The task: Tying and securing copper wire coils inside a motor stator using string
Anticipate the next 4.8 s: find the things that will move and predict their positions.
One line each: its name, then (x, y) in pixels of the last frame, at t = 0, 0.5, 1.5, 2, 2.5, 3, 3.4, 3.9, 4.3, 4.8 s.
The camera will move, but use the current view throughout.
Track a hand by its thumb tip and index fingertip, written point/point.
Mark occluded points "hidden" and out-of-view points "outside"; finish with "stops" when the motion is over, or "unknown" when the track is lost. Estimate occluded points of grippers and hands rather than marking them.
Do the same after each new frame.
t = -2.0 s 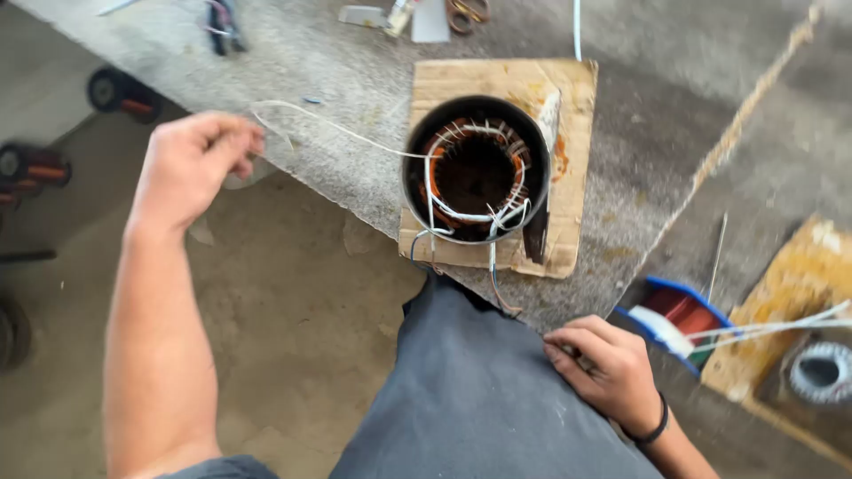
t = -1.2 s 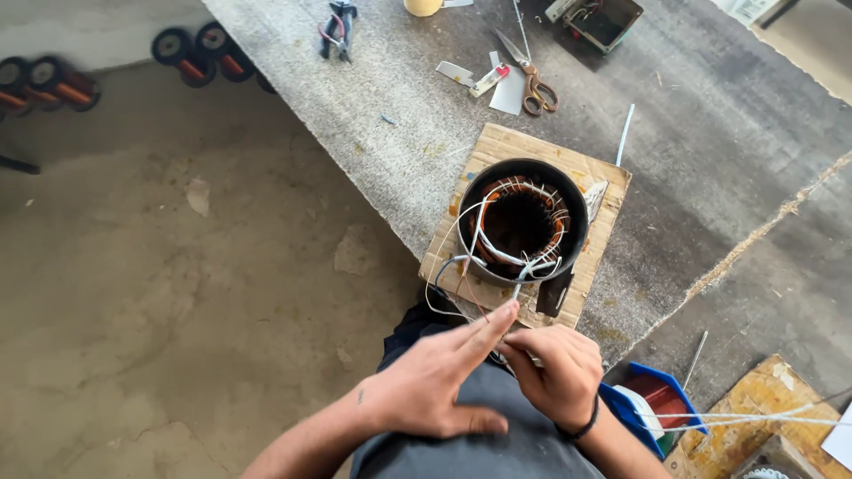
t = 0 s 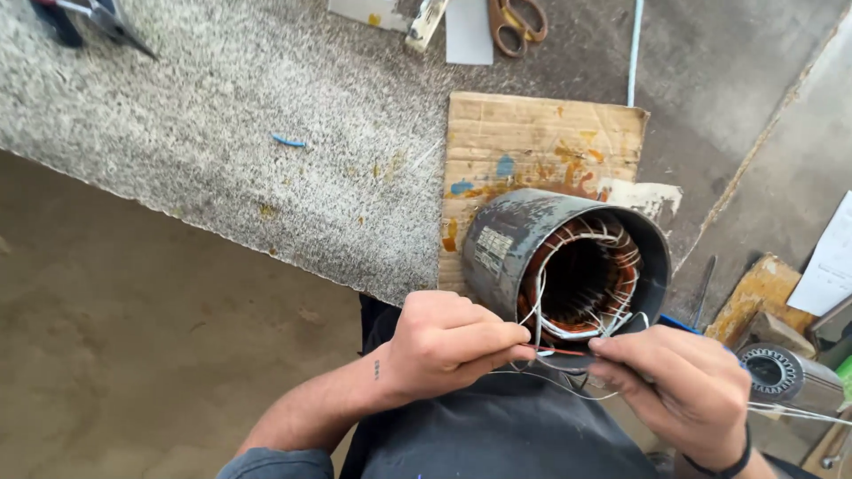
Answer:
white lacing string: (559, 383) (567, 379) (525, 283) (490, 277) (447, 327) (479, 338) (475, 348) (547, 298) (552, 260) (473, 154)
copper wire needle: (562, 351) (582, 277) (558, 259) hidden hidden hidden hidden hidden (551, 273) (600, 318)
left hand: (530, 353)/(522, 337) (509, 353)/(486, 331) (514, 296)/(514, 301) (483, 284)/(478, 292) (444, 295)/(419, 285) (474, 301)/(457, 292) (465, 332)/(452, 307) (516, 414)/(531, 316) (540, 352)/(489, 223) (480, 272)/(452, 228)
right hand: (592, 367)/(598, 346) (621, 294)/(627, 290) (609, 262)/(607, 286) (564, 267)/(578, 304) (473, 272)/(480, 300) (480, 272)/(492, 289) (473, 258)/(473, 276) (557, 267)/(556, 279) (565, 299)/(584, 313) (625, 345)/(618, 337)

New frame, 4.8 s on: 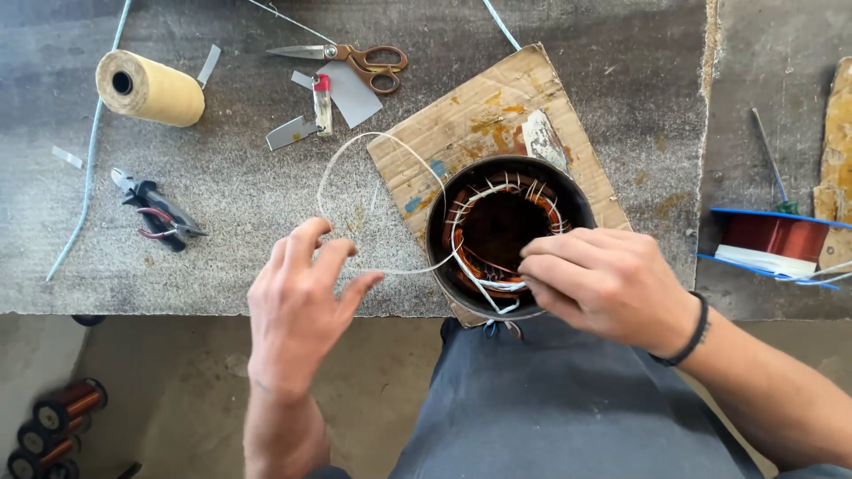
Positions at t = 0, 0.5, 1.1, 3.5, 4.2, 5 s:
white lacing string: (324, 200) (327, 168) (332, 178) (607, 233) (500, 242) (515, 211)
copper wire needle: (495, 265) hidden hidden hidden (475, 306) hidden
left hand: (382, 273)/(346, 253) (398, 261)/(385, 256) (394, 223)/(390, 224) (478, 386)/(492, 350) (428, 317)/(442, 304) (413, 287)/(416, 280)
right hand: (529, 278)/(528, 273) (512, 268)/(485, 259) (483, 269)/(488, 268) (583, 386)/(575, 373) (504, 303)/(511, 294) (423, 266)/(433, 256)

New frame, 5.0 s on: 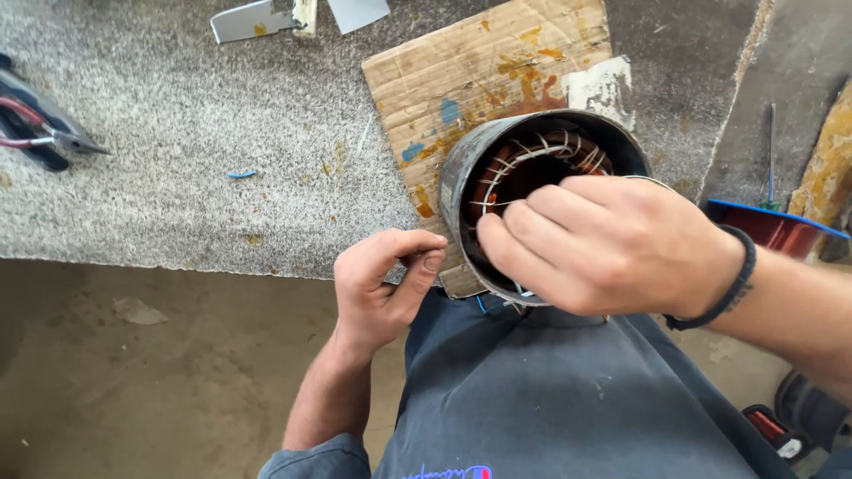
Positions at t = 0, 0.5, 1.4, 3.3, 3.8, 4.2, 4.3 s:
white lacing string: (642, 178) (645, 183) (688, 193) hidden hidden hidden (729, 292)
left hand: (437, 252)/(440, 244) (431, 234)/(432, 236) (474, 219)/(475, 216) (484, 213)/(486, 216) (495, 223)/(477, 212) (507, 237)/(492, 211) (594, 284)/(610, 230)
right hand: (493, 234)/(499, 222) (462, 240)/(480, 281) (544, 222)/(543, 234) unknown

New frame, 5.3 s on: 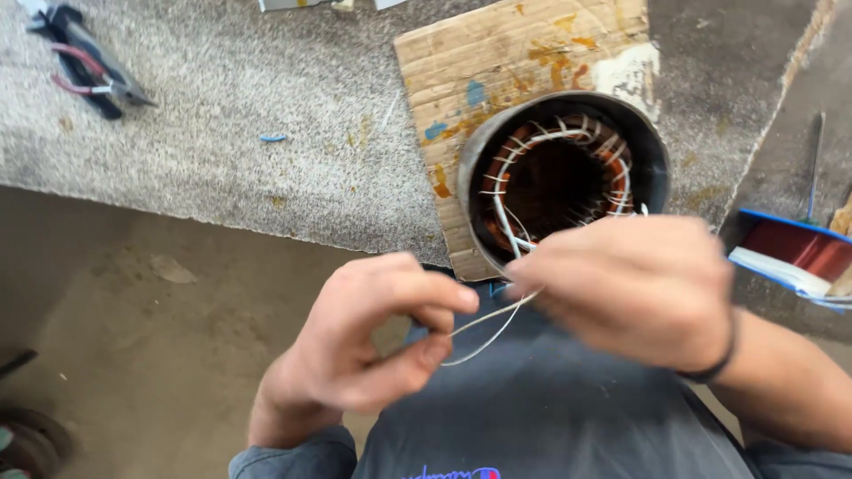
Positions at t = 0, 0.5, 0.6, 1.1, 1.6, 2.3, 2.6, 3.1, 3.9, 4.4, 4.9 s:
white lacing string: (486, 323) (538, 353) (534, 353) (519, 321) (536, 316) (532, 325) (489, 370) (481, 367) (502, 358) (514, 375) (531, 380)
copper wire needle: hidden (517, 234) (508, 232) hidden hidden hidden hidden hidden hidden (441, 272) hidden
left hand: (448, 333)/(472, 305) (458, 253)/(471, 232) (454, 240)/(463, 219) (459, 236)/(470, 220) (480, 221)/(470, 230) (482, 226)/(457, 250) (477, 236)/(461, 245) (476, 250)/(482, 229) (493, 233)/(490, 246) (473, 247)/(468, 244) (496, 247)/(488, 213)
right hand: (537, 286)/(521, 271) (540, 217)/(545, 213) (531, 226)/(534, 220) (530, 194)/(511, 221) (510, 219)/(497, 217) (498, 223)/(491, 227) (486, 230)/(479, 225) (488, 244)/(497, 254) (586, 202)/(563, 193) (627, 235)/(593, 227) (554, 213)/(559, 227)

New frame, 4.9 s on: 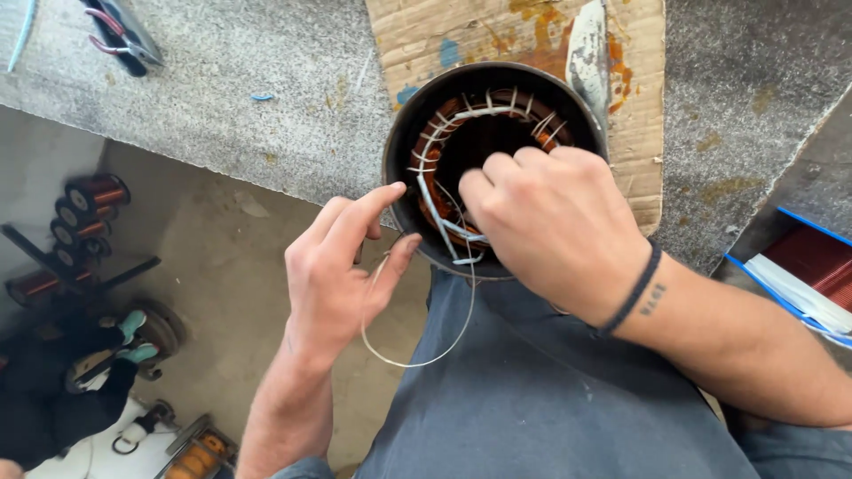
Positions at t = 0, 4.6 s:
white lacing string: (413, 365) (605, 268)
left hand: (411, 230)/(399, 194) (422, 289)/(427, 283)
right hand: (492, 198)/(495, 213) outside

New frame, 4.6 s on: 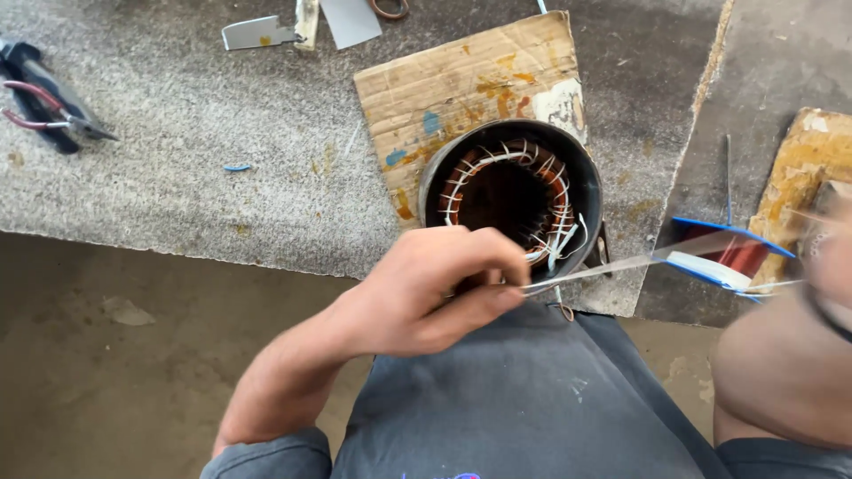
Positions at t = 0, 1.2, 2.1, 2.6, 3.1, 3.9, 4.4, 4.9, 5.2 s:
white lacing string: (612, 267) (506, 342) (527, 378) (538, 374) (559, 392) (587, 438) (570, 327) (518, 301) (517, 283)
copper wire needle: hidden (503, 393) (605, 457) outside outside (559, 424) (514, 390) (444, 366) (492, 332)
left hand: (520, 294)/(519, 289) (484, 347)/(495, 328) outside (638, 478)/(591, 474) outside (567, 421)/(530, 412) (560, 213)/(573, 250) (574, 186)/(565, 236) (567, 207)/(561, 237)
right hand: outside (516, 393)/(506, 384) outside/(610, 471) outside (759, 478)/(745, 466) outside/(599, 453) (540, 406)/(568, 403) (481, 425)/(483, 416) (544, 387)/(503, 396)

